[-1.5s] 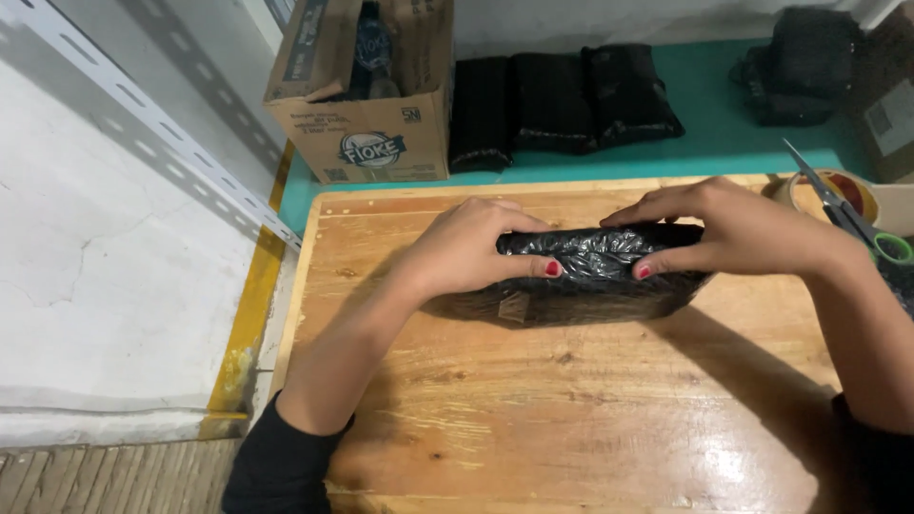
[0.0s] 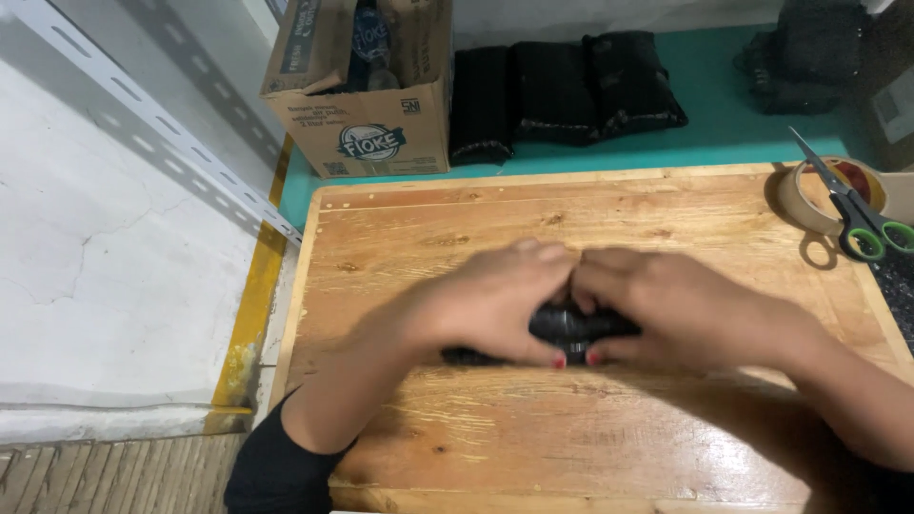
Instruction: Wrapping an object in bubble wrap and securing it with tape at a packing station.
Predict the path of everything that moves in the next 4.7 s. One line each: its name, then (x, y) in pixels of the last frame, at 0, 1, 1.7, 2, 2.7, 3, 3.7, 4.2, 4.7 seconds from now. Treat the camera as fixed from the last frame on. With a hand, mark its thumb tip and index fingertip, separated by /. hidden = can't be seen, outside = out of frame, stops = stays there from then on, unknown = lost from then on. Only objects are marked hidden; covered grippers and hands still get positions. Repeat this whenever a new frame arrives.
black bubble-wrapped package: (571, 326) (583, 384) (583, 384) (583, 384) (583, 384) (605, 357) (599, 282) (599, 265) (599, 266)
piece of clear tape: hidden hidden outside outside (585, 133) (632, 232) (594, 265) (598, 240) (584, 231)
left hand: (563, 363)/(579, 307) (422, 62)/(426, 63) outside outside (617, 405)/(632, 304) (547, 411)/(591, 336) (549, 300)/(576, 238) (582, 290)/(573, 224) (585, 288)/(574, 237)
right hand: (602, 360)/(593, 316) (499, 167)/(499, 167) outside outside (582, 133)/(611, 163) (629, 239)/(644, 263) (584, 272)/(601, 263) (612, 232)/(616, 231) (595, 222)/(606, 236)

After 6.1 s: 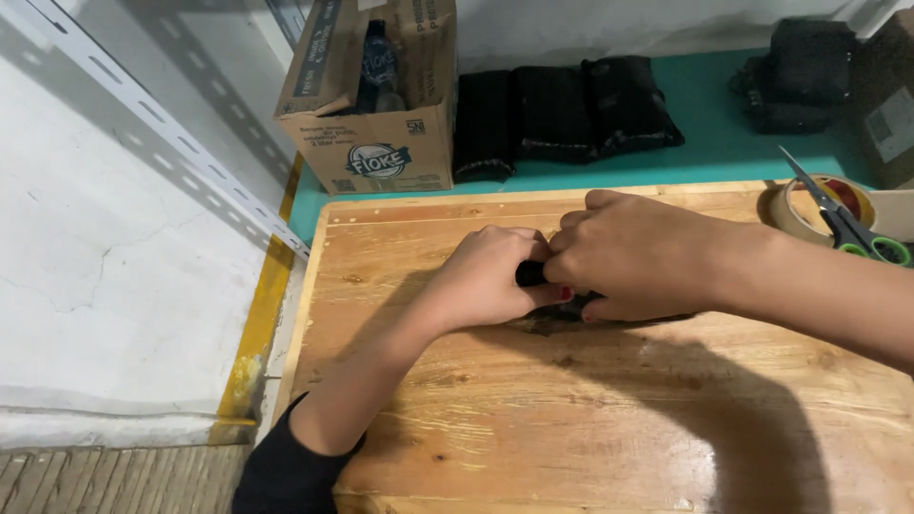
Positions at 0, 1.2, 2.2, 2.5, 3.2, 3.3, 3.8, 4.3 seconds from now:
black bubble-wrapped package: (571, 293) (562, 294) (584, 296) (586, 297) (595, 294) stops
left hand: (570, 297)/(557, 282) (566, 297)/(553, 277) (569, 300)/(555, 281) (570, 302)/(560, 280) (572, 294)/(570, 260) (572, 295)/(572, 260) (573, 296)/(572, 265) (566, 298)/(577, 267)
right hand: (594, 320)/(584, 297) (593, 323)/(592, 284) (581, 334)/(589, 283) (572, 315)/(585, 275) (596, 258)/(609, 265) (596, 255)/(607, 264) (589, 250)/(607, 259) (579, 260)/(584, 260)

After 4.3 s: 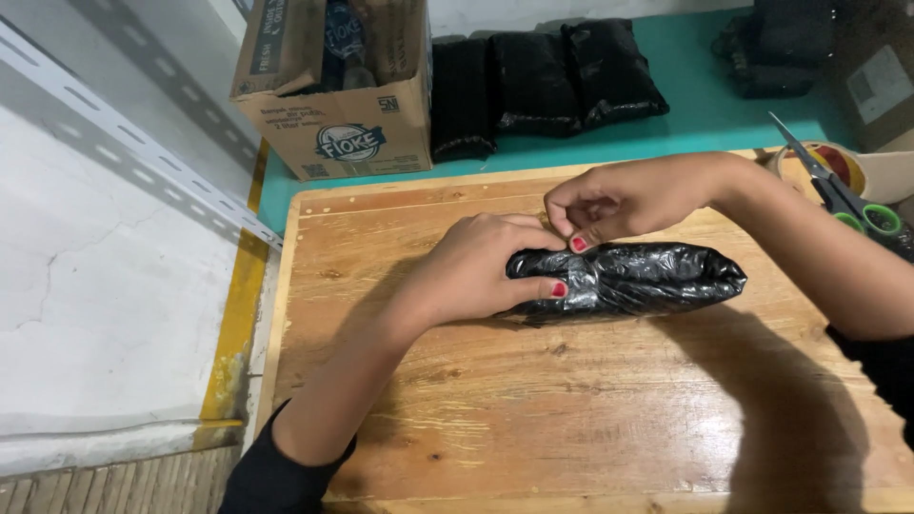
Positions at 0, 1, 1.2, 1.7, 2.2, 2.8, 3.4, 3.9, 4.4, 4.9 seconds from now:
black bubble-wrapped package: (596, 281) (598, 273) (604, 275) (601, 273) (603, 227) (599, 169) (593, 233) (584, 278) (595, 283) (561, 275)
left hand: (560, 288)/(570, 253) (567, 285)/(561, 247) (561, 284)/(563, 247) (583, 319)/(560, 243) (563, 273)/(578, 179) (568, 276)/(482, 187) (557, 225)/(529, 131) (577, 322)/(594, 239) (580, 318)/(585, 253) (475, 319)/(479, 266)
right hand: (571, 245)/(576, 244) (600, 319)/(561, 278) (599, 329)/(531, 318) (615, 314)/(634, 202) (682, 244)/(828, 97) (620, 351)/(632, 249) (672, 288)/(646, 204) (669, 315)/(625, 238) (613, 321)/(634, 256) (620, 303)/(636, 264)

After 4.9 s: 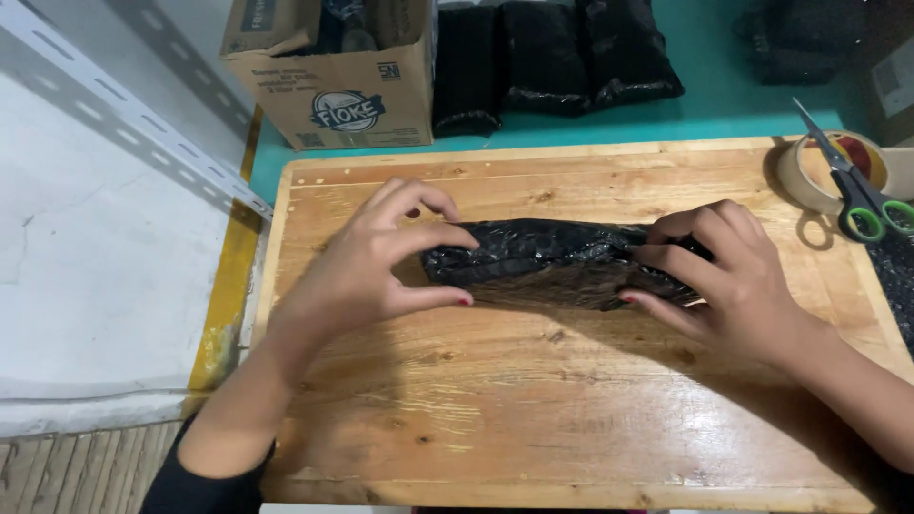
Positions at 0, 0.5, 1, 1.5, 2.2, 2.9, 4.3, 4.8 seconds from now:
black bubble-wrapped package: (560, 263) (555, 266) (565, 264) (584, 269) (587, 275) (602, 298) (592, 307) (596, 298)
left hand: (467, 305)/(474, 250) (466, 281)/(458, 252) (494, 279)/(475, 248) (560, 246)/(541, 242) (586, 297)/(548, 249) (577, 265)/(555, 252) (572, 230)/(537, 253) (591, 343)/(591, 231)
right hand: (620, 294)/(640, 255) (624, 290)/(638, 256) (608, 301)/(642, 267) (601, 279)/(646, 264) (602, 274)/(644, 267) (635, 302)/(643, 272) (590, 321)/(589, 260) (618, 283)/(589, 240)

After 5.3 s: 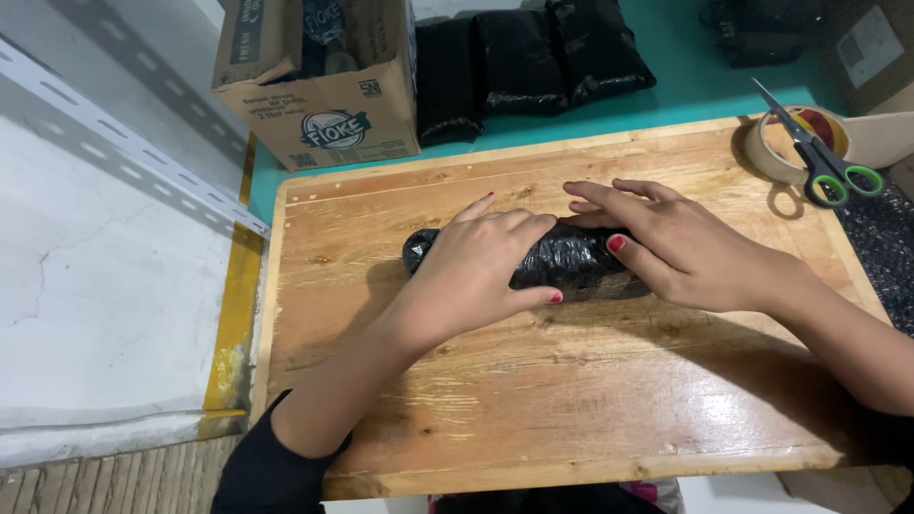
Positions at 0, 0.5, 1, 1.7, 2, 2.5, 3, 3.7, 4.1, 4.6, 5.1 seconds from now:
black bubble-wrapped package: (554, 260) (542, 263) (541, 247) (543, 286) (564, 309) (510, 325) (510, 325) (510, 325) (510, 325) (588, 290) (628, 257)
piece of clear tape: hidden hidden hidden hidden hidden hidden outside outside outside (561, 200) (587, 211)
left hand: (563, 299)/(555, 222) (559, 273)/(555, 209) (544, 234)/(519, 152) (559, 259)/(545, 125) (561, 271)/(553, 172) outside outside outside (463, 31)/(461, 11) (555, 273)/(519, 235) (549, 278)/(514, 231)
right hand: (614, 242)/(568, 189) (591, 270)/(558, 184) (569, 210)/(533, 181) (585, 244)/(547, 225) (594, 248)/(567, 229) (454, 64)/(429, 30) outside outside outside (559, 189)/(557, 203) (601, 202)/(602, 212)

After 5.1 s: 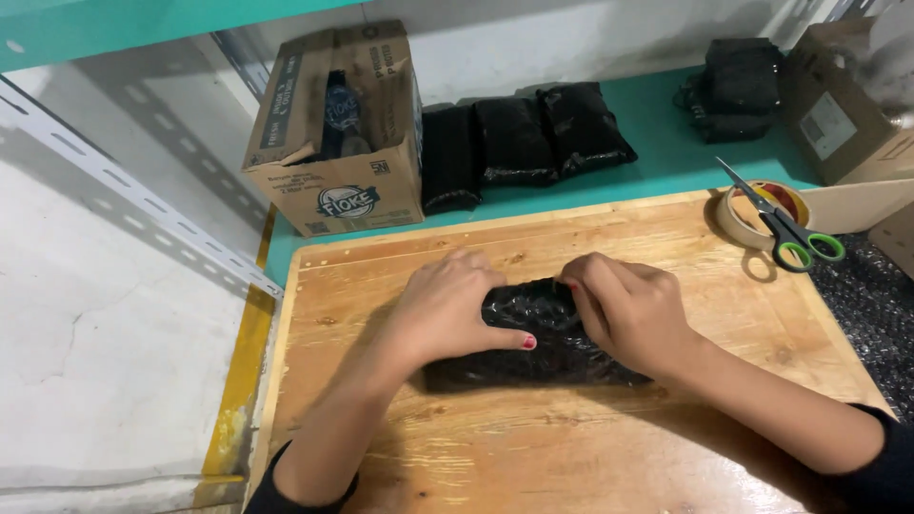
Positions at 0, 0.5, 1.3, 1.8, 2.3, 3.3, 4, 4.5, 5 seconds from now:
black bubble-wrapped package: (540, 337) (546, 311) (543, 300) (553, 317) (550, 332) (543, 323) (532, 323) (522, 324) (522, 321)
piece of clear tape: (560, 284) (569, 286) hidden hidden hidden (598, 356) (585, 345) (576, 338) (576, 340)
left hand: (528, 345)/(499, 301) (559, 348)/(552, 292) (563, 345)/(552, 304) (557, 325)/(534, 298) (583, 404)/(587, 346) (568, 396)/(566, 343) (537, 387)/(541, 311) (537, 384)/(541, 315) (538, 383)/(539, 319)
right hand: (571, 276)/(573, 285) (586, 280)/(590, 280) (573, 290)/(569, 290) (568, 282)/(575, 279) (574, 271)/(578, 264) (602, 343)/(643, 347) (613, 300)/(596, 328) (577, 318)/(585, 327) (580, 328)/(610, 335)

